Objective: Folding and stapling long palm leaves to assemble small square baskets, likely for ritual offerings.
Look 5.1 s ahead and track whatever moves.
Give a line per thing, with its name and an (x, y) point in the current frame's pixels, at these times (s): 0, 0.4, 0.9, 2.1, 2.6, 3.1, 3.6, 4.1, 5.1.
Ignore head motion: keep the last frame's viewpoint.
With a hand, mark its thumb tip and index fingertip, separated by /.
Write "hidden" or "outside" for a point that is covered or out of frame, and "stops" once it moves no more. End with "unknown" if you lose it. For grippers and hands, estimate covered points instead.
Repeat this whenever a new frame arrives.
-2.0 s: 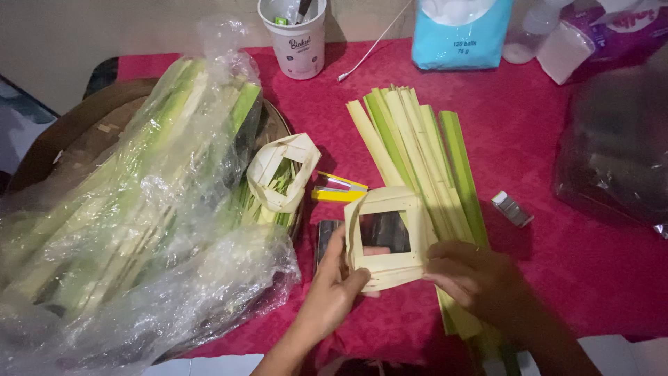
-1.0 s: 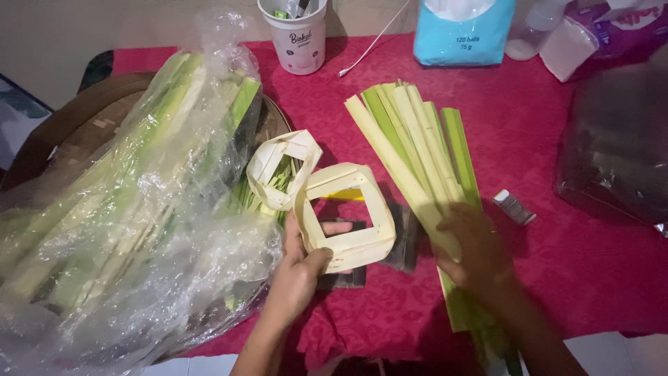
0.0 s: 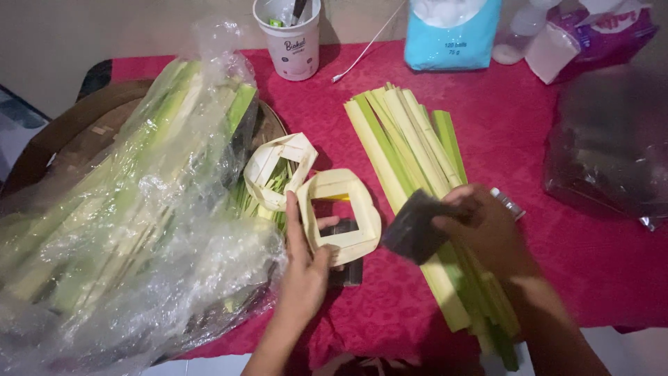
square palm-leaf basket frame: (337, 216) (385, 239) stops
stack of dark leaf squares: (420, 227) (431, 227) (389, 226) (371, 256) (383, 270) (366, 269) (212, 302) (122, 288) (246, 245)
clear plastic bag of palm leaves: (137, 205) (137, 205) (137, 205) (137, 205) (137, 205) (137, 205) (119, 212) (101, 210) (124, 216)
left hand: (326, 250)/(286, 193) (379, 248)/(359, 211) (379, 246)/(377, 226) (373, 250)/(380, 238) (380, 256)/(381, 252) (355, 255)/(357, 247) (186, 288)/(155, 258) (74, 296)/(39, 271) (295, 259)/(205, 236)
right hand: (440, 223)/(447, 206) (458, 220)/(460, 195) (417, 221)/(438, 196) (391, 254)/(395, 243) (399, 269)/(407, 262) (400, 253)/(404, 245) (264, 230)/(261, 222) (219, 219)/(192, 199) (323, 249)/(330, 233)

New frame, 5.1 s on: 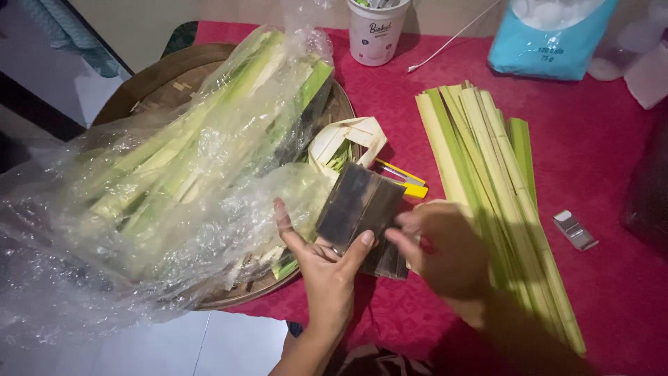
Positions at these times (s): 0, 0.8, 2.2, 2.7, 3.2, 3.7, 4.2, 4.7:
stack of dark leaf squares: (360, 207) (353, 217) (307, 213) (292, 215) (387, 213) (465, 175) (485, 158) (464, 173)
left hand: (367, 236)/(281, 199) (370, 242)/(288, 197) (320, 230)/(231, 205) (303, 233)/(238, 211) (407, 256)/(317, 211) (381, 252)/(340, 218) (394, 233)/(391, 216) (400, 247)/(401, 217)
right hand: (393, 233)/(407, 218) (385, 242)/(390, 233) (330, 230)/(338, 222) (338, 111)/(334, 106) (399, 210)/(399, 173) (490, 164)/(489, 151) (533, 149)/(528, 138) (428, 234)/(422, 181)

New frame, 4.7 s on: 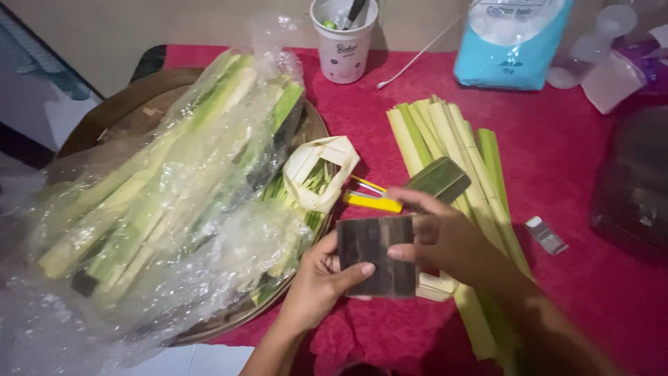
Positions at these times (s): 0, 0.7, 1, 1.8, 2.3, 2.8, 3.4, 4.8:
square palm-leaf basket frame: (320, 172) (315, 167) (318, 154) stops
yellow stapler: (373, 196) (373, 196) (373, 196) (373, 196) (373, 196) (373, 196) (359, 192) (408, 269)
dark leaf square: (376, 256) (232, 242) (213, 249) (212, 253) (295, 267) (301, 242) (316, 242) (386, 266)
short pale palm-leaf strip: hidden hidden hidden (281, 216) (296, 250) (296, 244) (308, 245) hidden
short pale palm-leaf strip: hidden hidden hidden hidden (289, 232) (373, 222) (326, 215) hidden
left hand: (370, 267)/(371, 237) (225, 252)/(215, 233) (206, 262)/(202, 246) (207, 263)/(206, 249) (294, 268)/(299, 249) (291, 241)/(300, 246) (315, 250)/(316, 248) (384, 273)/(396, 252)
right hand: (396, 253)/(389, 200) (325, 233)/(313, 217) (298, 237)/(292, 229) (298, 229)/(283, 216) (305, 253)/(309, 224) (362, 238)/(380, 212) (355, 199)/(374, 168) (406, 281)/(394, 265)

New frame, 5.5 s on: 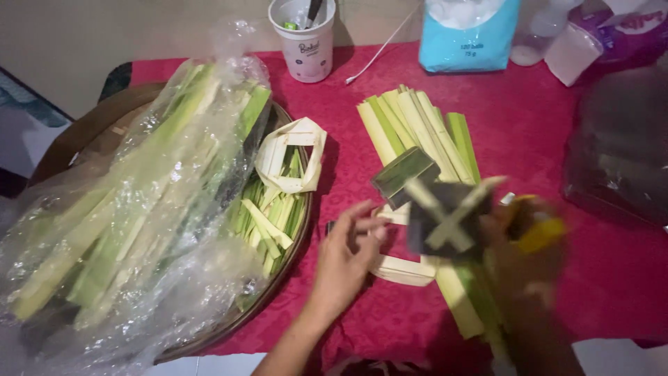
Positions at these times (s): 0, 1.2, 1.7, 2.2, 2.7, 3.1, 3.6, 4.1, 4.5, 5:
square palm-leaf basket frame: (402, 247) (407, 241) (400, 242) (407, 253) (390, 246) (397, 251) (379, 241) (377, 254) (379, 241) (385, 184)
yellow stapler: (536, 229) (487, 249) (465, 242) (482, 233) (428, 250) (426, 244) (421, 238) (389, 252) (398, 235) (457, 166)
dark leaf square: (449, 219) (409, 245) (402, 241) (406, 250) (390, 250) (396, 253) (379, 242) (378, 245) (376, 248) (385, 184)
short pale palm-leaf strip: (437, 213) (401, 239) (394, 238) (400, 246) (391, 249) (399, 251) (383, 242) (385, 220) (387, 205) (390, 187)
short pale palm-leaf strip: (464, 212) (421, 237) (410, 234) (417, 241) (380, 253) (389, 252) (376, 231) (378, 209) (380, 193) (382, 174)
left hand: (378, 233)/(371, 206) (369, 232)/(365, 208) (372, 239)/(362, 209) (391, 258)/(371, 213) (365, 255)/(367, 226) (374, 258)/(371, 222) (351, 232)/(352, 220) (366, 258)/(371, 242) (357, 241)/(362, 223) (329, 194)/(319, 177)
right hand: (479, 227)/(496, 216) (444, 246)/(476, 225) (429, 241)/(464, 220) (438, 229)/(453, 214) (415, 254)/(416, 244) (421, 248)/(414, 239) (405, 256)/(422, 207) (400, 258)/(385, 231) (394, 258)/(391, 235) (425, 176)/(435, 155)

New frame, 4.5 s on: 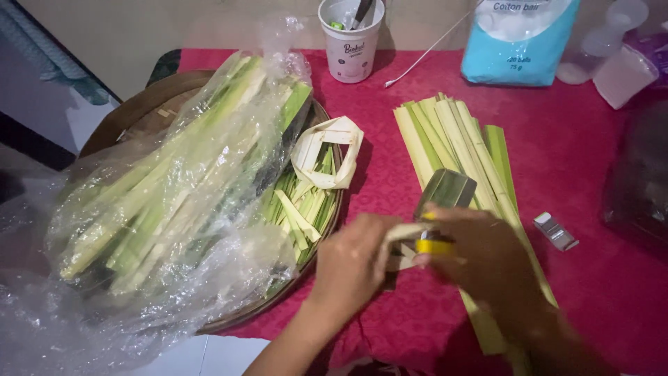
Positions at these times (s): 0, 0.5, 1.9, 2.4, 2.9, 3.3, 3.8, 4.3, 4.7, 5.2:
square palm-leaf basket frame: (405, 244) (414, 189) (383, 112) stops
square palm-leaf basket frame: (327, 153) (327, 153) (404, 281) (432, 294) stops
yellow stapler: (434, 238) (496, 177) (498, 189) (493, 169) (505, 170) (509, 187) (433, 228) (359, 250) (336, 267) (296, 218)
dark leaf square: (402, 251) (414, 189) (383, 111) stops
green leaf square: hidden hidden hidden hidden hidden (436, 246) (371, 261) (318, 284) (295, 298) (252, 283)
short pale palm-leaf strip: (414, 210) (419, 192) (386, 118) stops
short pale palm-leaf strip: (407, 198) (412, 178) (385, 108) stops
left hand: (387, 241)/(394, 224) (364, 192)/(354, 175) (381, 257)/(388, 233) (417, 270)/(413, 244) (366, 228)/(369, 218) (411, 252)/(412, 208) (364, 264)/(366, 239) (309, 290)/(309, 267) (280, 296)/(289, 274) (244, 287)/(235, 266)
right hand: (423, 262)/(423, 238) (459, 184)/(471, 164) (468, 199)/(497, 175) (467, 180)/(485, 156) (469, 188)/(476, 164) (476, 210)/(472, 188) (396, 253)/(410, 214) (332, 277)/(338, 235) (313, 289)/(315, 257) (296, 232)/(295, 209)

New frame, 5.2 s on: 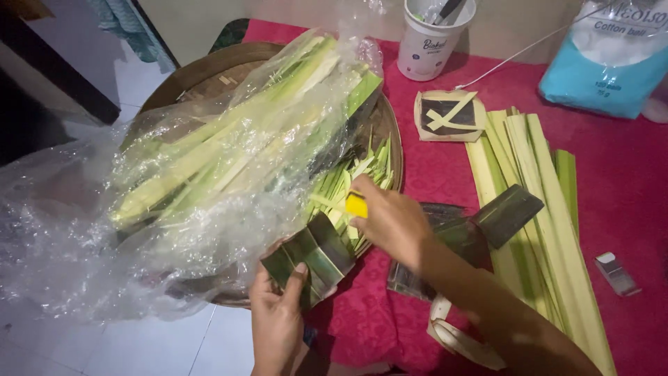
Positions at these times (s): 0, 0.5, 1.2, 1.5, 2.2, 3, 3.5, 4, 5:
square palm-leaf basket frame: (470, 329) (470, 329) (470, 329) (470, 329) (470, 329) (470, 329) (470, 329) (470, 329) (478, 304)
yellow stapler: (357, 205) (433, 238) (532, 222) (586, 199) (546, 168) (512, 196) (522, 201) (604, 226) outside
green leaf square: (308, 261) (394, 232) (475, 221) (505, 188) (489, 162) (506, 179) (509, 186) (520, 200) (594, 242)
short pale palm-leaf strip: (330, 204) (395, 212) (473, 197) (499, 178) (484, 153) (495, 173) (500, 182) (517, 194) (592, 231)
short pale palm-leaf strip: hidden hidden (490, 187) (541, 177) (511, 147) (523, 171) (526, 176) (530, 197) (617, 233)
left hand: (301, 264)/(293, 242) (397, 241)/(401, 228) (486, 219)/(491, 212) (511, 186)/(514, 182) (498, 156)/(501, 162) (505, 180)/(512, 168) (499, 189)/(502, 194) (512, 198)/(516, 196) (499, 247)/(505, 241)
right hand: (355, 219)/(356, 196) (408, 246)/(424, 224) (506, 226)/(508, 211) (540, 203)/(548, 180) (508, 167)/(525, 148) (512, 205)/(496, 195) (508, 193)/(494, 192) (558, 218)/(580, 197) (640, 252)/outside

